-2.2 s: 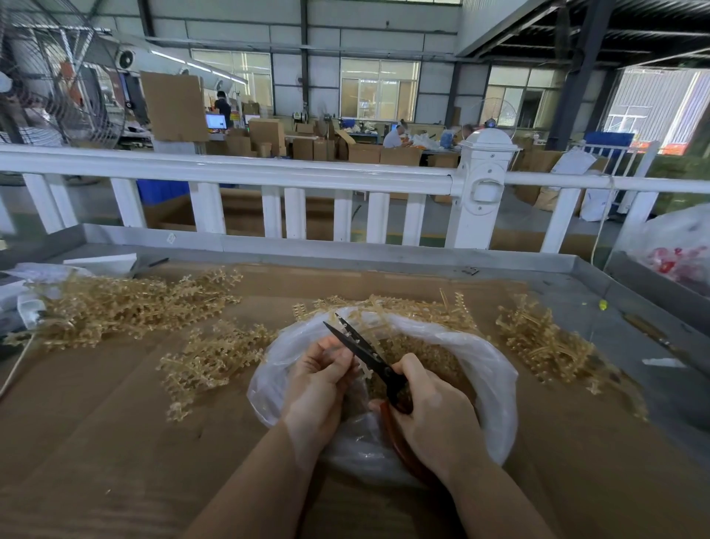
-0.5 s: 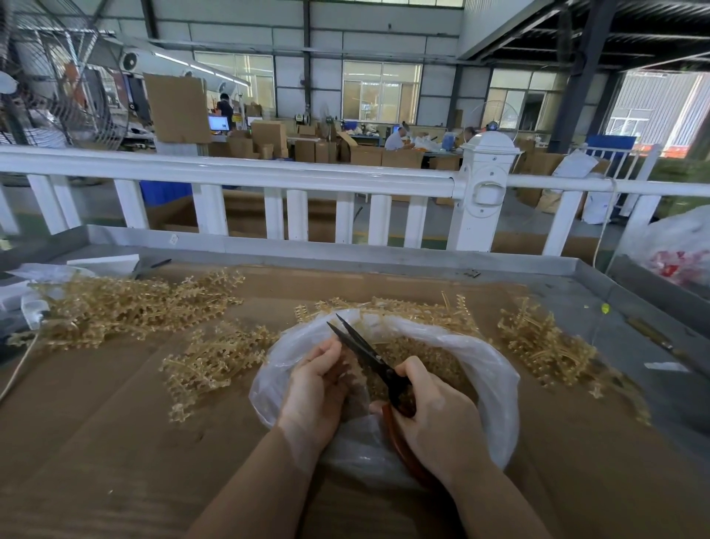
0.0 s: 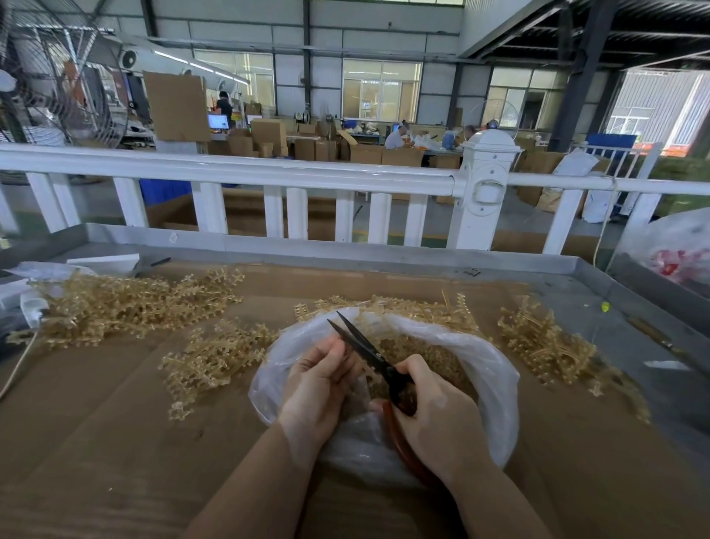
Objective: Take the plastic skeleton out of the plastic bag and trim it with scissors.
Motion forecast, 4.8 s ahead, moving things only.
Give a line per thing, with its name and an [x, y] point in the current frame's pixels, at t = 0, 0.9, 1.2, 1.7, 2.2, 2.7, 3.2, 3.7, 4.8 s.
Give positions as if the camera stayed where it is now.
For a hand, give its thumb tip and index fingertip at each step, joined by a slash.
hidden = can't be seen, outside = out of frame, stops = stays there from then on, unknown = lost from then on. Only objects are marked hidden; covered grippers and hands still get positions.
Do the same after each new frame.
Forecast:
black-bladed scissors with red-brown handles: [392, 377] [392, 374] [392, 376] [394, 375] [394, 376] [395, 374] [410, 349] [417, 307] [412, 338]
golden plastic branch skeleton: [354, 349] [363, 347] [360, 346] [361, 349] [360, 348] [363, 355] [354, 343] [375, 323] [359, 331]
left hand: [346, 344]/[353, 338] [356, 355]/[361, 351] [358, 354]/[360, 346] [355, 354]/[354, 350] [355, 352]/[352, 349] [360, 357]/[362, 357] [349, 346]/[348, 344] [370, 308]/[380, 312] [383, 332]/[385, 337]
right hand: [367, 401]/[391, 378] [367, 399]/[390, 374] [365, 395]/[390, 372] [366, 397]/[391, 372] [366, 393]/[391, 371] [366, 394]/[393, 371] [379, 364]/[403, 341] [399, 312]/[405, 300] [394, 354]/[400, 328]

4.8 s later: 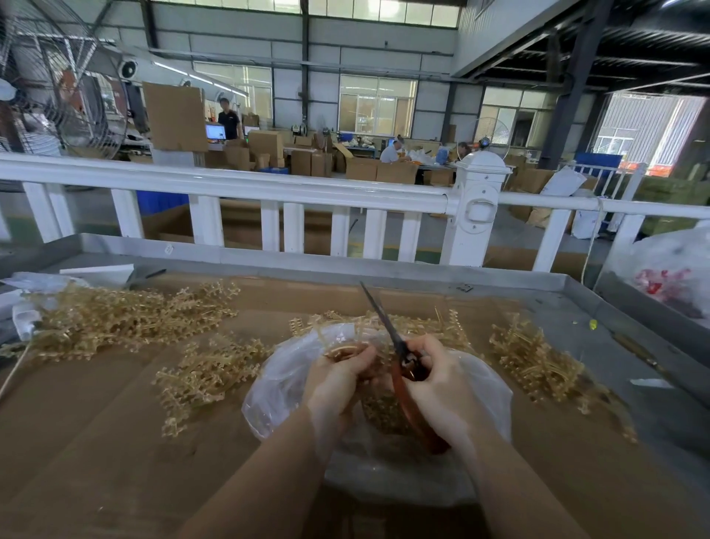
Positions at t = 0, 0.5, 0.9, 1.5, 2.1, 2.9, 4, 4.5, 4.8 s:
black-bladed scissors with red-brown handles: [405, 356] [401, 367] [403, 366] [403, 370] [388, 384] stops
golden plastic branch skeleton: [353, 348] [362, 362] [360, 358] [328, 358] [306, 362] [300, 368] [306, 369] stops
left hand: [377, 349]/[379, 354] [370, 379]/[379, 366] [388, 377]/[393, 366] [357, 363]/[341, 349] [337, 356]/[320, 344] [335, 355]/[319, 347] [340, 362]/[334, 355] stops
right hand: [387, 371]/[394, 346] [391, 384]/[397, 350] [393, 386]/[399, 352] [390, 392]/[399, 357] [368, 411]/[382, 367] [364, 407]/[376, 364] [363, 405]/[377, 364] [363, 408]/[381, 377] [362, 409]/[380, 372]

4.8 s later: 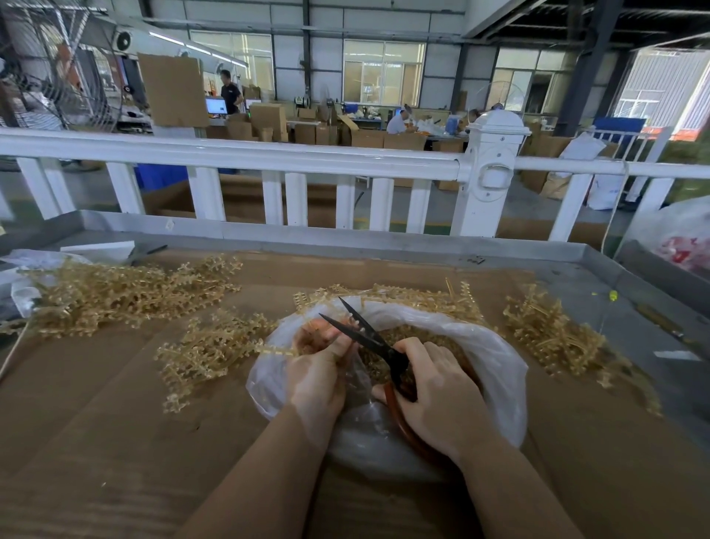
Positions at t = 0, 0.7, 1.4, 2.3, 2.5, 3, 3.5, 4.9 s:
golden plastic branch skeleton: [314, 345] [321, 343] [330, 344] [334, 336] stops
left hand: [347, 338]/[337, 325] [358, 338]/[342, 327] [366, 336]/[355, 330] [368, 329]/[359, 326] [369, 332]/[358, 327] [363, 329]/[350, 328] [365, 338]/[355, 325] [362, 331]/[362, 328]

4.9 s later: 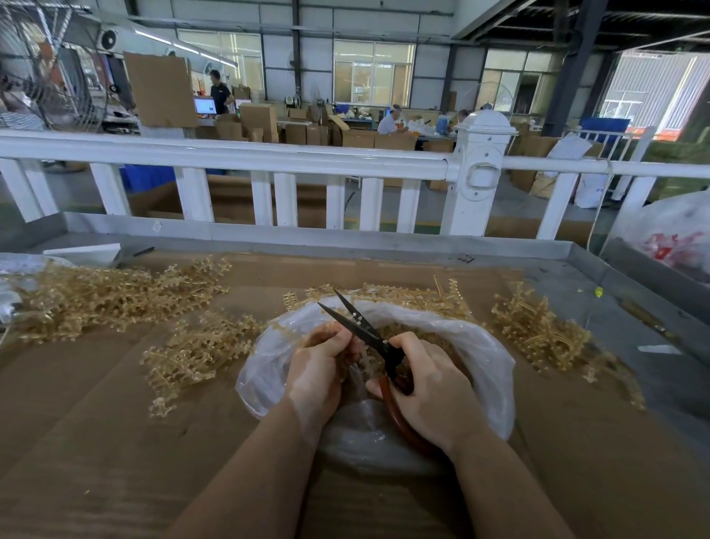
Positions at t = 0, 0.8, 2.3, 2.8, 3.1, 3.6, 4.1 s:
left hand: [352, 331]/[352, 328] [342, 322]/[339, 317] [352, 330]/[351, 334] [348, 327]/[337, 329] stops

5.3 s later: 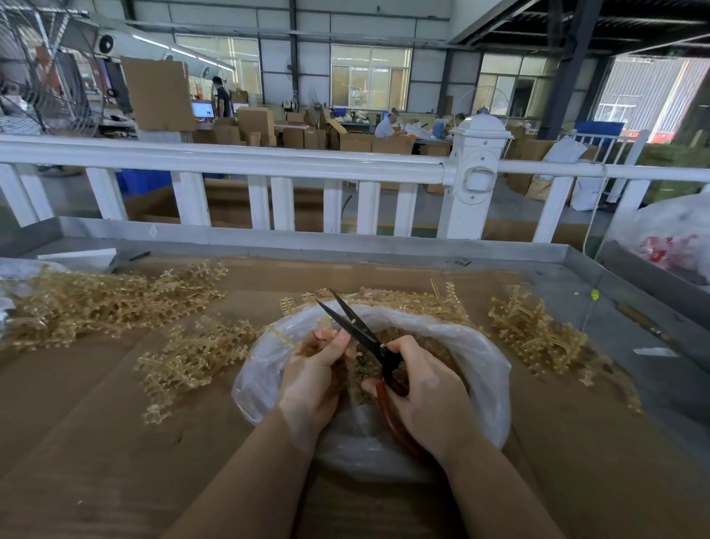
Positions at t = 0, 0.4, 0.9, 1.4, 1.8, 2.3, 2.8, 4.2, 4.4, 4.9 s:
black-bladed scissors with red-brown handles: [386, 358] [385, 356] [395, 350] [399, 347] [391, 354] [393, 355] [386, 359] stops
golden plastic branch skeleton: [317, 341] [319, 338] [317, 335] [311, 336] [313, 334] [327, 317] [314, 324] [322, 341] [324, 340] [327, 334]
left hand: [353, 337]/[341, 336] [357, 339]/[340, 342] [342, 330]/[347, 321] [330, 329]/[333, 324] [334, 330]/[335, 322] [334, 329]/[336, 313] [336, 335]/[327, 316] [345, 343]/[351, 331] [345, 343]/[352, 329] [347, 343]/[347, 323]
right hand: [361, 377]/[382, 355] [362, 378]/[383, 353] [375, 373]/[395, 347] [375, 368]/[396, 343] [366, 379]/[384, 348] [367, 381]/[387, 351] [360, 387]/[380, 353] stops

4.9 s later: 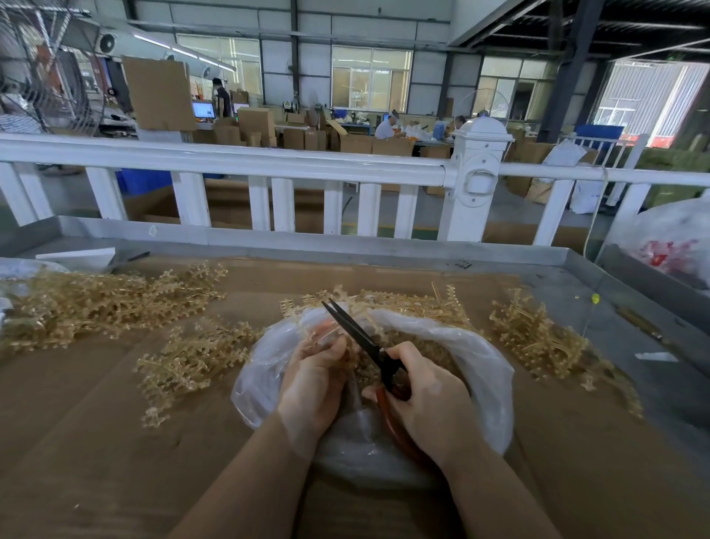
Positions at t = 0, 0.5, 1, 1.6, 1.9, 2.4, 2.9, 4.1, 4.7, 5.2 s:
golden plastic branch skeleton: [327, 337] [330, 332] [330, 332] [338, 338] [335, 340] [324, 339] [322, 337] [329, 344] [337, 348] [338, 347]
left hand: [348, 346]/[347, 325] [342, 326]/[353, 326] [341, 332]/[342, 322] [351, 336]/[351, 326] [348, 339]/[347, 327] [329, 334]/[330, 326] [326, 333]/[331, 323] [330, 333]/[338, 329] [338, 339]/[351, 337] [333, 332]/[346, 330]

